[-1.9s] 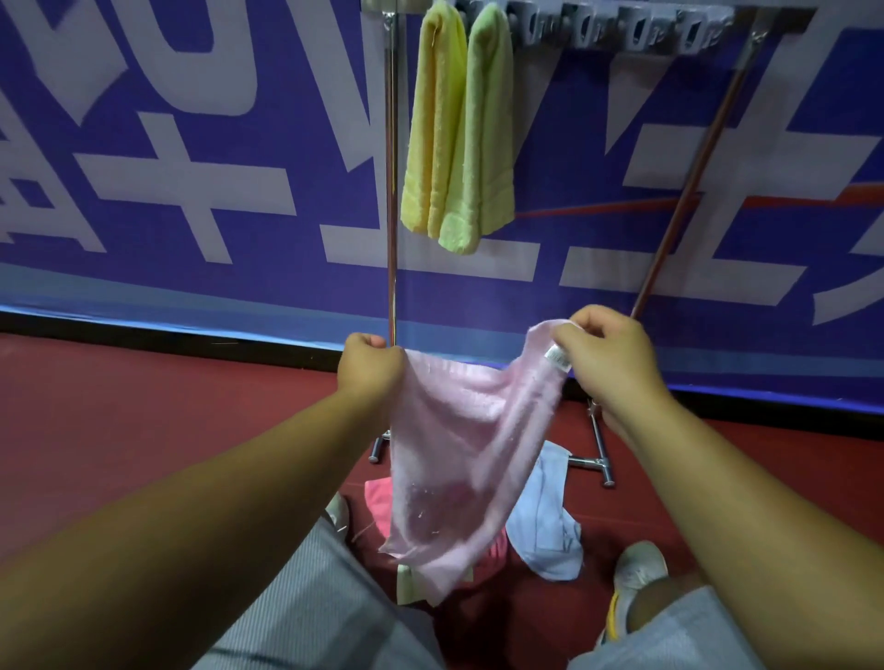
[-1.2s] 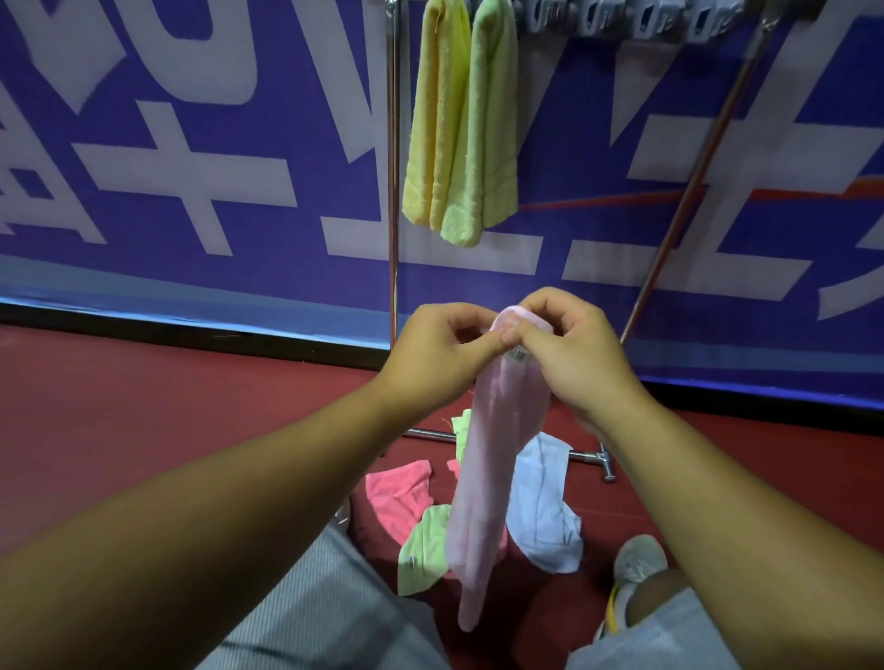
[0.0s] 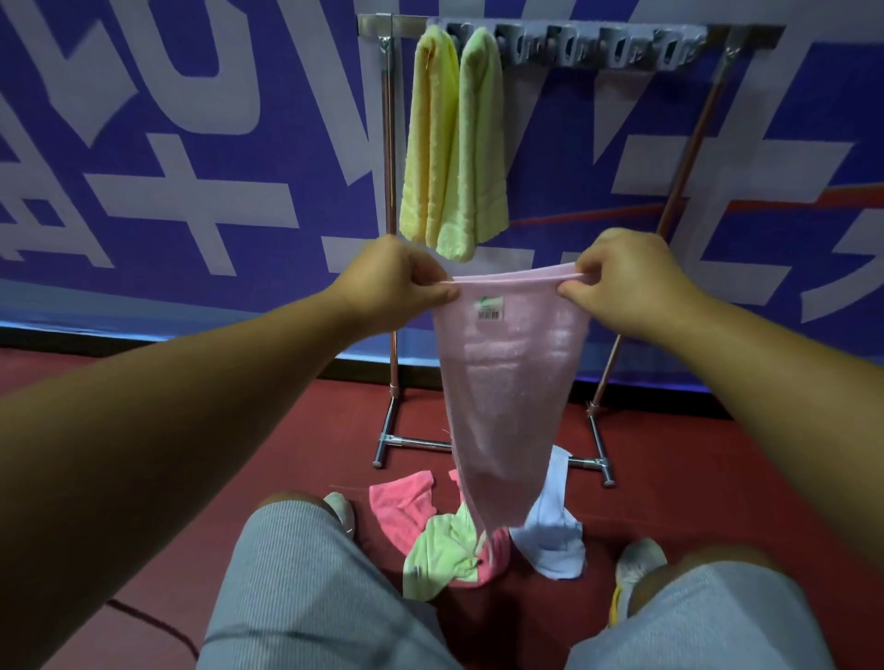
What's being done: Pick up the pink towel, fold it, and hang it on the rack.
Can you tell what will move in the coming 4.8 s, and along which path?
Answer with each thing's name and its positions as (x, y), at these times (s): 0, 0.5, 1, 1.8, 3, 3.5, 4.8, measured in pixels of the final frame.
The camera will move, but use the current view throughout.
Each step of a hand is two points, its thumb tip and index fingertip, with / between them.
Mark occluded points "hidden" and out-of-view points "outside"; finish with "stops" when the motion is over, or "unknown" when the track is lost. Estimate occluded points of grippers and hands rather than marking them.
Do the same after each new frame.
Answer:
pale pink towel: (506, 387) (487, 379) (491, 429) (482, 404) (508, 386) (506, 373) (548, 244)
left hand: (453, 291)/(449, 289) (456, 249)/(448, 251) (437, 277)/(456, 289) (517, 265)/(508, 263) (500, 221)/(509, 227) (506, 312)/(498, 267) (566, 137)/(565, 148)
right hand: (560, 275)/(573, 276) (588, 247)/(593, 248) (623, 289)/(575, 294) (491, 258)/(525, 231) (519, 277)/(509, 248) (530, 229)/(525, 223) (574, 103)/(570, 150)

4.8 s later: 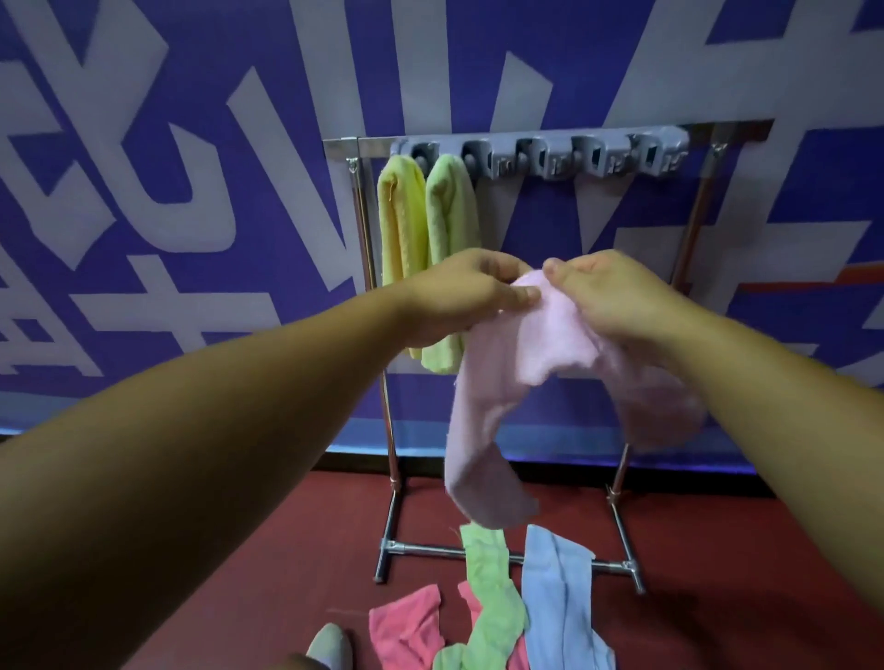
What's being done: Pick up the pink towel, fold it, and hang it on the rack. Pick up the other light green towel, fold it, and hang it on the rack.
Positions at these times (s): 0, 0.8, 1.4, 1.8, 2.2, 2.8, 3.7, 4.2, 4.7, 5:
pale pink towel: (541, 345) (537, 218) (508, 245) (512, 284) (506, 280) stops
light green towel: (490, 608) (490, 608) (490, 608) (490, 608) (490, 608) (490, 608) (483, 592) (470, 565) (465, 524) (445, 503)
left hand: (536, 299)/(539, 304) (506, 129)/(515, 135) (517, 139)/(519, 139) (494, 168)/(527, 159) (467, 205)/(501, 152) (477, 524)/(475, 480) (469, 588)/(467, 577) (470, 564)/(468, 558) (475, 525)/(473, 531) (477, 493)/(477, 474)
right hand: (542, 260)/(544, 305) (558, 144)/(571, 181) (529, 164)/(542, 177) (537, 208)/(533, 181) (522, 247)/(515, 204) (542, 512)/(528, 487) (499, 615)/(504, 614) (503, 550)/(498, 559) (520, 523)/(521, 525) (505, 489)/(498, 485)

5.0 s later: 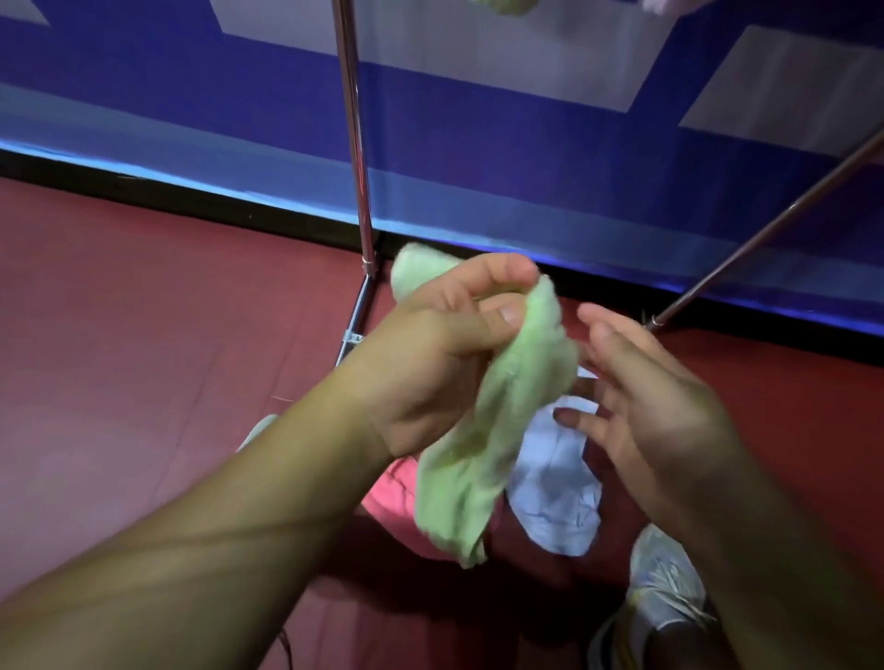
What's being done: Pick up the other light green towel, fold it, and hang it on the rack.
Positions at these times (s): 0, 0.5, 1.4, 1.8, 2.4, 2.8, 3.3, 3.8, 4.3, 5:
light green towel: (497, 414) (550, 351) (510, 387) (511, 405) (488, 419) (480, 389) (501, 376) (500, 396) (470, 394) (461, 390)
left hand: (531, 325)/(543, 281) (489, 352)/(520, 347) (507, 326)/(503, 313) (499, 353)/(508, 326) (462, 376)/(448, 362) (446, 289)/(443, 284) (543, 388)/(533, 328) (515, 345)/(534, 336) (441, 324)/(460, 320) (420, 328)/(434, 314)
right hand: (593, 326)/(562, 310) (562, 307)/(512, 313) (546, 354)/(582, 357) (536, 333)/(549, 328) (548, 358)/(566, 370) (544, 341)/(541, 350) (558, 329)/(530, 334) (538, 345)/(539, 363) (590, 338)/(582, 318) (546, 402)/(551, 407)

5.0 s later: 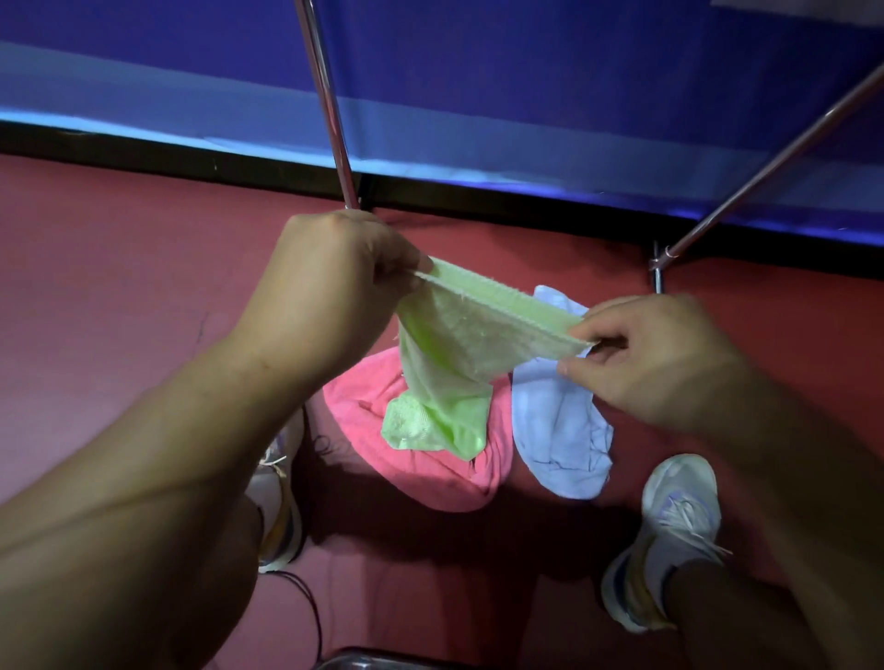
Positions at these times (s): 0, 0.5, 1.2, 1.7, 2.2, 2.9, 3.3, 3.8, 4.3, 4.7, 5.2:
light green towel: (463, 345) (496, 406) outside hidden hidden hidden hidden hidden outside (613, 566) hidden
left hand: (408, 284)/(422, 265) (408, 390)/(413, 375) unknown
right hand: (559, 357)/(565, 364) (702, 402)/(739, 411) unknown

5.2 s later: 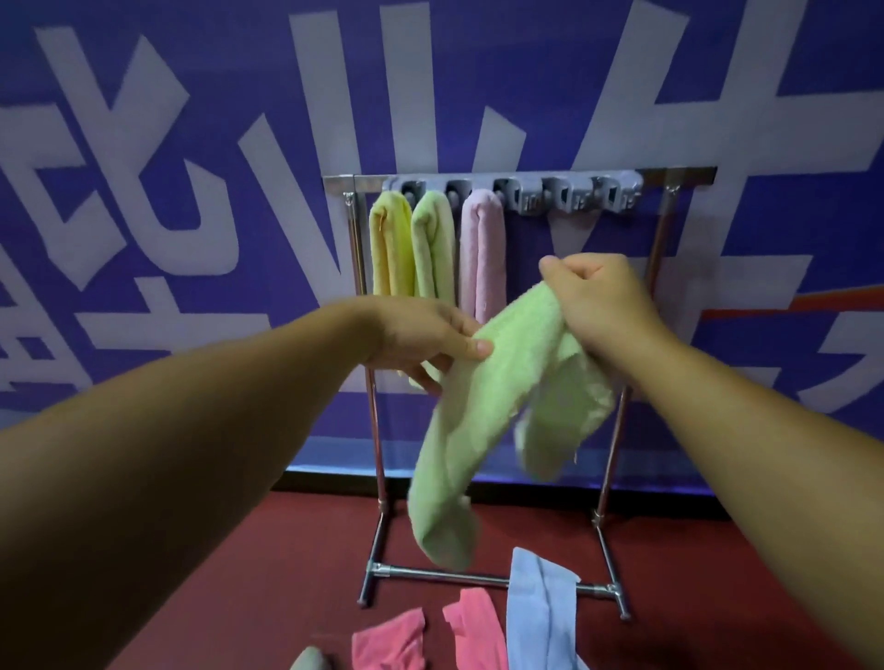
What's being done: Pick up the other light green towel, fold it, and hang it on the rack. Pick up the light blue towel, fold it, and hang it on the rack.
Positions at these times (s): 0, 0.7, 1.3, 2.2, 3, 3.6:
light green towel: (504, 380) (551, 288) (528, 257) (527, 293) (488, 402) (488, 402)
left hand: (492, 347)/(491, 371) (548, 206)/(544, 223) (530, 166)/(521, 164) (515, 233)/(550, 190) (493, 377)/(503, 359) (484, 419)/(489, 403)
right hand: (546, 259)/(572, 304) (571, 197)/(567, 217) (549, 158)/(552, 178) (557, 202)/(555, 192) (509, 347)/(520, 340) (498, 379)/(500, 374)

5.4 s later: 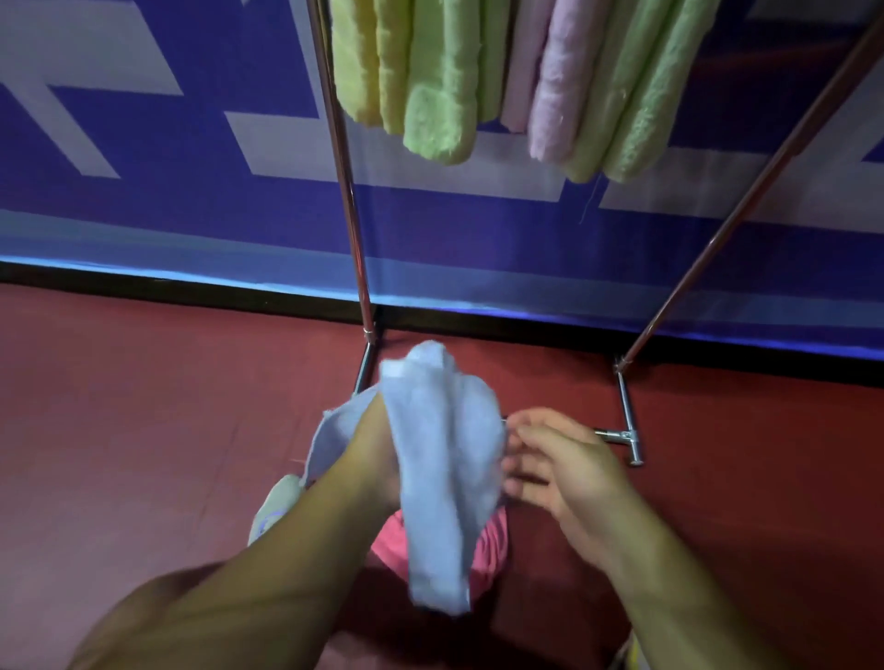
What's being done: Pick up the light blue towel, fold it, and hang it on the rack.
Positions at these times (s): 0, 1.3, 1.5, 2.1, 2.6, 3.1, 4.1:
light blue towel: hidden (452, 405) (448, 409) (468, 374) (479, 381) (473, 387) hidden
right hand: (508, 439)/(497, 429) (514, 374)/(506, 369) (507, 388)/(486, 369) (482, 354)/(481, 347) (481, 353)/(507, 382) (473, 358)/(498, 390) (473, 522)/(513, 547)

